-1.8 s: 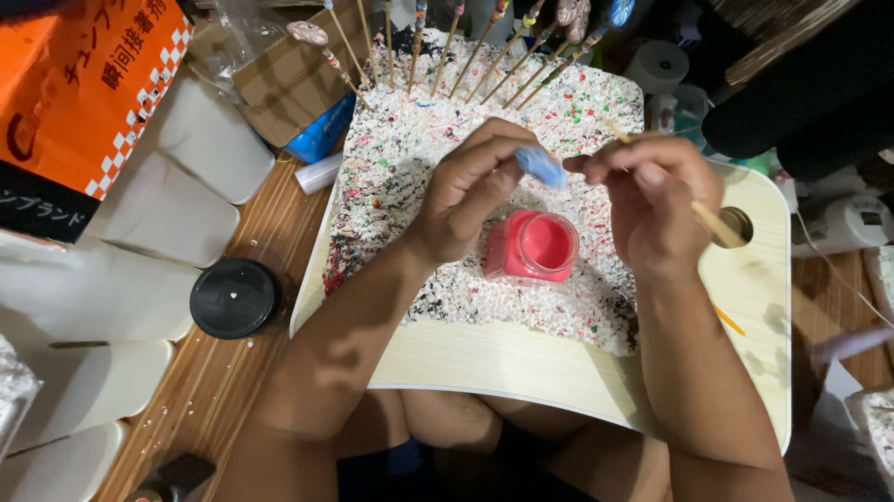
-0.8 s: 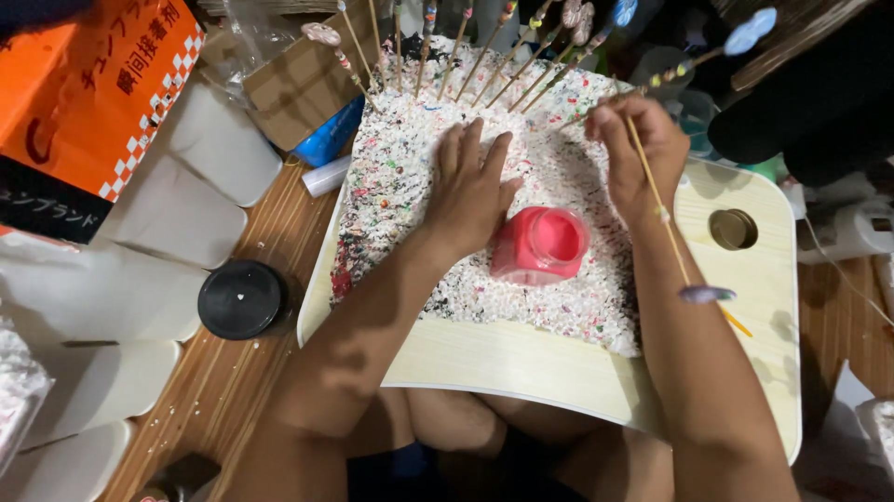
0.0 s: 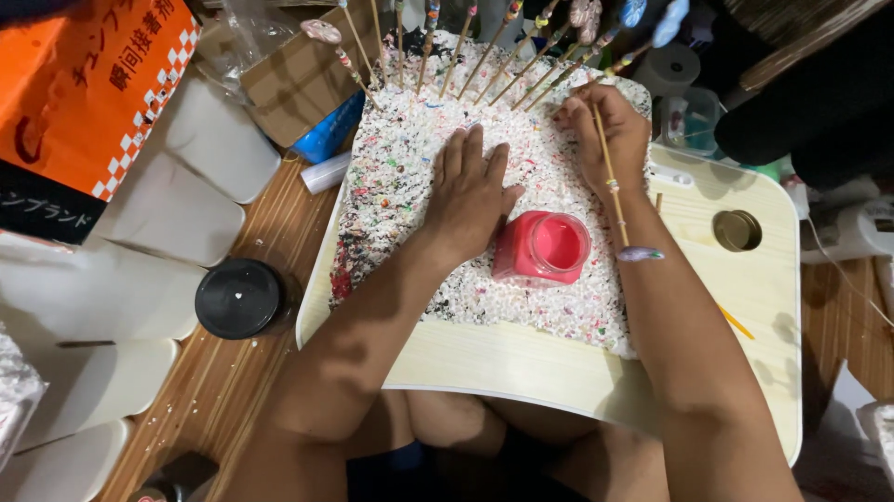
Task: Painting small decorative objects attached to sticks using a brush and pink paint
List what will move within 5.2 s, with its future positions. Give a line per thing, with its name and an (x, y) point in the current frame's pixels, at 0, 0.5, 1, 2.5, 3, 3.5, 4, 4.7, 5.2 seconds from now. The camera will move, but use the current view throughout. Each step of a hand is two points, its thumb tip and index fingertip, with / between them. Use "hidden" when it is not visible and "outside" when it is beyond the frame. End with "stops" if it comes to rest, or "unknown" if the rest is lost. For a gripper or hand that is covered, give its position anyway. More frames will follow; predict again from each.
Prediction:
wooden stick with purple ornament: (613, 185) (604, 182) (606, 179) outside outside outside outside outside (860, 244)
beaded stick with light blue ornament: (617, 67) (601, 66) (600, 66) (595, 78) stops
beaded stick with blue ornament: hidden hidden hidden hidden outside outside outside (662, 335) (528, 154)
left hand: (520, 188)/(500, 145) (520, 188)/(500, 146) (526, 201)/(502, 145) (869, 475)/(889, 432) outside outside (765, 479)/(780, 462) (697, 394)/(707, 352) (525, 174)/(548, 151)
right hand: (571, 102)/(570, 104) (561, 108)/(560, 112) (559, 112)/(559, 112) outside outside outside outside (593, 389)/(598, 379) (672, 252)/(622, 258)

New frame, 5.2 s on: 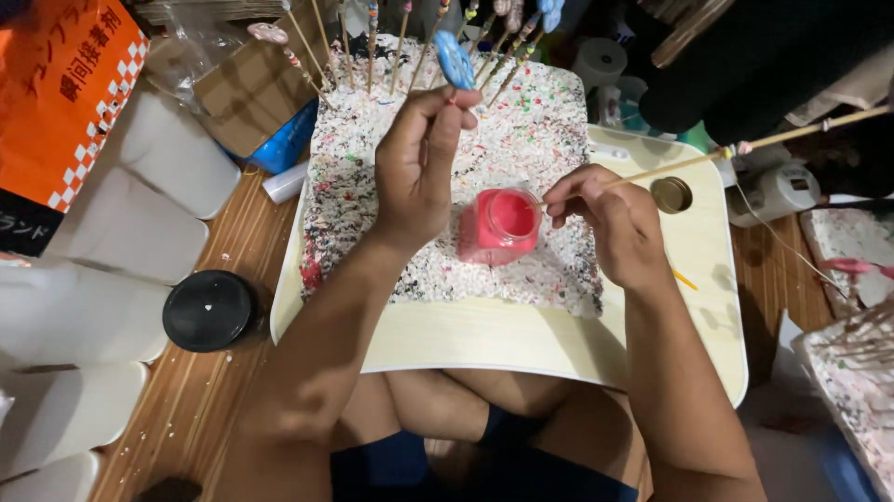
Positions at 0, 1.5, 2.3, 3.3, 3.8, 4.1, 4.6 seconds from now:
wooden stick with purple ornament: (733, 151) (674, 190) (692, 146) (666, 170) (665, 174) (696, 162) (677, 157)
beaded stick with blue ornament: (450, 98) (463, 138) (464, 145) (468, 154) (466, 155) (466, 145) (465, 133)
left hand: (453, 121)/(471, 100) (472, 143)/(488, 143) (478, 158)/(493, 152) (485, 168)/(496, 157) (483, 167)/(500, 161) (477, 159)/(496, 149) (470, 150)/(489, 143)
right hand: (595, 185)/(557, 199) (541, 198)/(532, 199) (605, 124)/(586, 118) (547, 153)/(547, 141) (543, 168)/(537, 158) (636, 150)/(590, 138) (564, 196)/(549, 196)

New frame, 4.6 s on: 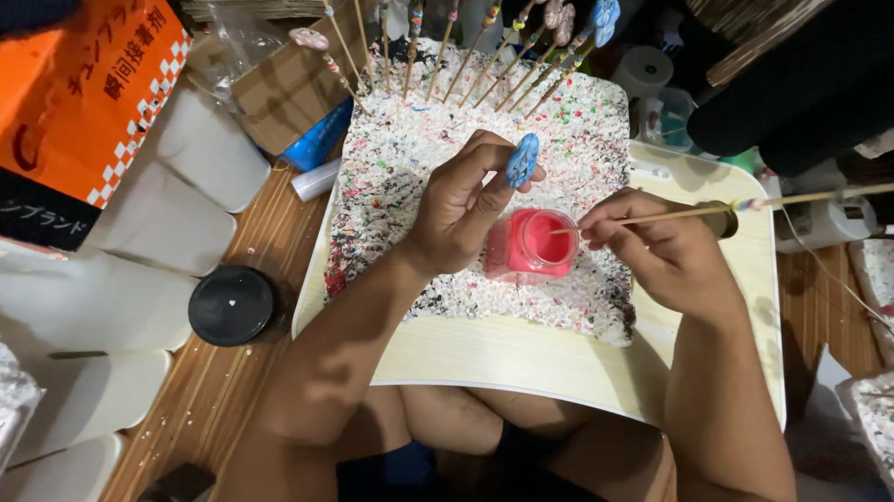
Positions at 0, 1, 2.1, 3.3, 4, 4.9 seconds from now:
wooden stick with purple ornament: (740, 206) (774, 182) (762, 177) (763, 179) (643, 202) (644, 200)
beaded stick with blue ornament: (510, 167) (516, 174) (518, 195) (519, 197) (533, 132) (658, 31)
left hand: (513, 184)/(534, 177) (519, 189)/(542, 185) (515, 190)/(546, 192) (518, 191)/(545, 194) (500, 149)/(516, 128) (497, 186)/(480, 139)
right hand: (607, 235)/(589, 232) (650, 216)/(631, 217) (608, 222)/(593, 218) (606, 206)/(587, 204) (535, 156)/(529, 143) (585, 102)/(585, 101)

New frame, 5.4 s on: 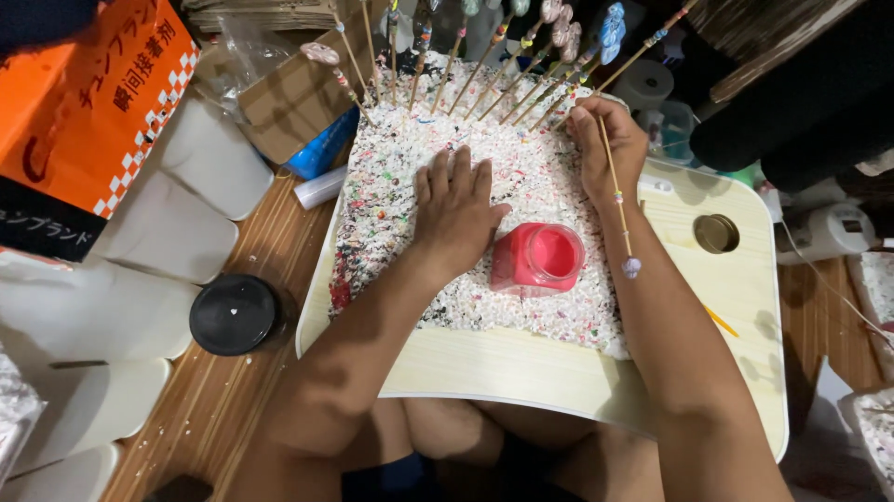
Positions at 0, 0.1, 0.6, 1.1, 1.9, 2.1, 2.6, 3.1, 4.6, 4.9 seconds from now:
wooden stick with purple ornament: (619, 198) (617, 196) (609, 193) (602, 190) (647, 213) (716, 320) outside outside (722, 391) (676, 304)
beaded stick with blue ornament: (641, 52) (635, 52) (628, 61) (626, 65) (645, 81) stops
beaded stick with gray-green ornament: hidden hidden hidden hidden hidden hidden hidden outside (764, 215) (637, 128)
left hand: (507, 206)/(484, 165) (508, 205)/(485, 165) (506, 207)/(483, 167) (507, 207)/(483, 164) (510, 204)/(487, 163) (517, 192)/(492, 154) (754, 370)/(775, 326) outside (602, 188)/(618, 140) (593, 171)/(599, 117)
right hand: (578, 110)/(578, 109) (573, 112)/(574, 111) (569, 119)/(568, 119) (567, 124)/(563, 127) (595, 146)/(596, 134) (657, 219)/(660, 205) outside outside (666, 250)/(679, 248) (589, 197)/(600, 184)

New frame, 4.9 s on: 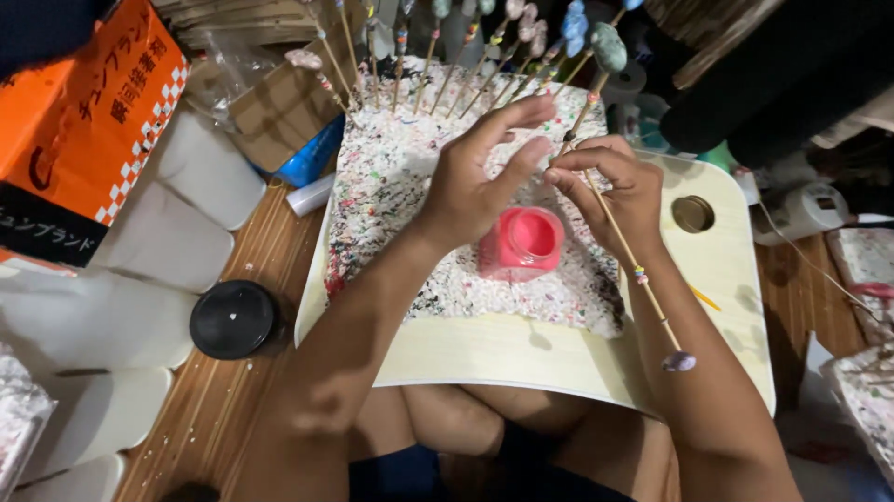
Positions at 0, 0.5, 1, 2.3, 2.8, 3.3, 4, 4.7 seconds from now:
wooden stick with purple ornament: (638, 275) (724, 233) (723, 205) (713, 209) (760, 160) (736, 212) (728, 219) (727, 220)
beaded stick with gray-green ornament: (584, 112) (492, 106) (508, 140) (511, 162) (517, 169) (528, 186) stops
left hand: (542, 153)/(544, 102) (495, 137)/(508, 110) (501, 155)/(527, 148) (510, 180)/(529, 164) (520, 184)/(543, 170) (537, 209)/(548, 201) stops
right hand: (550, 181)/(559, 167) (594, 186)/(575, 164) (591, 229)/(576, 229) (583, 239)/(572, 231) (682, 169)/(652, 171) (636, 186)/(627, 174) (606, 193)/(607, 182) (602, 197)/(603, 189)

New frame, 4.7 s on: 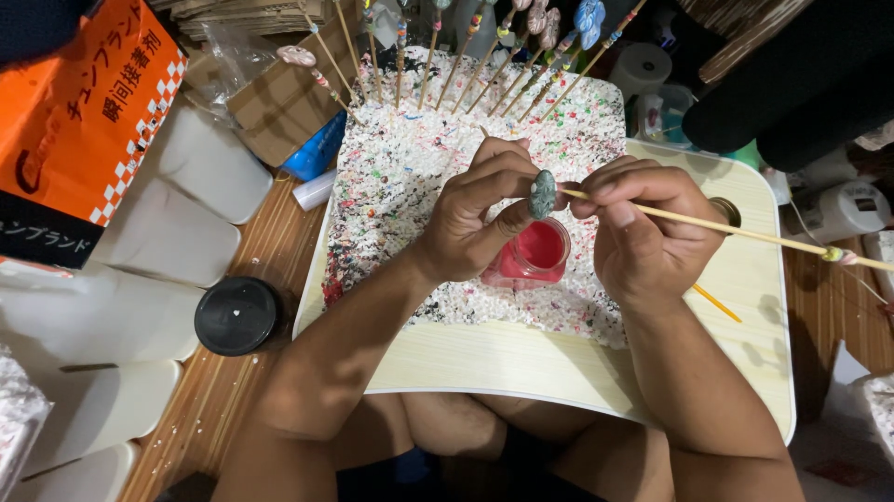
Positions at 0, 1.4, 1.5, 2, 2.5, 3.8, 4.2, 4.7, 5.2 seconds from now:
wooden stick with purple ornament: (754, 234) (678, 193) (675, 192) (775, 156) (745, 176) (740, 182) (766, 197) (640, 205) (655, 215)
beaded stick with gray-green ornament: (527, 184) (514, 174) (515, 175) (510, 176) (505, 187) (504, 190) (509, 186) (533, 157) (600, 61)
left hand: (540, 217)/(550, 208) (523, 193)/(536, 190) (522, 194)/(539, 188) (515, 192)/(529, 164) (511, 200)/(543, 188) (504, 195)/(536, 209) (509, 181)/(540, 183) (516, 160)/(526, 141) (509, 144)/(509, 101)
right hand: (614, 203)/(616, 193) (575, 243)/(557, 233) (580, 243)/(558, 236) (701, 186)/(659, 189) (602, 208)/(600, 202) (587, 207)/(581, 205) (636, 159)/(609, 150) (533, 167)/(527, 144) (535, 151)/(536, 144)

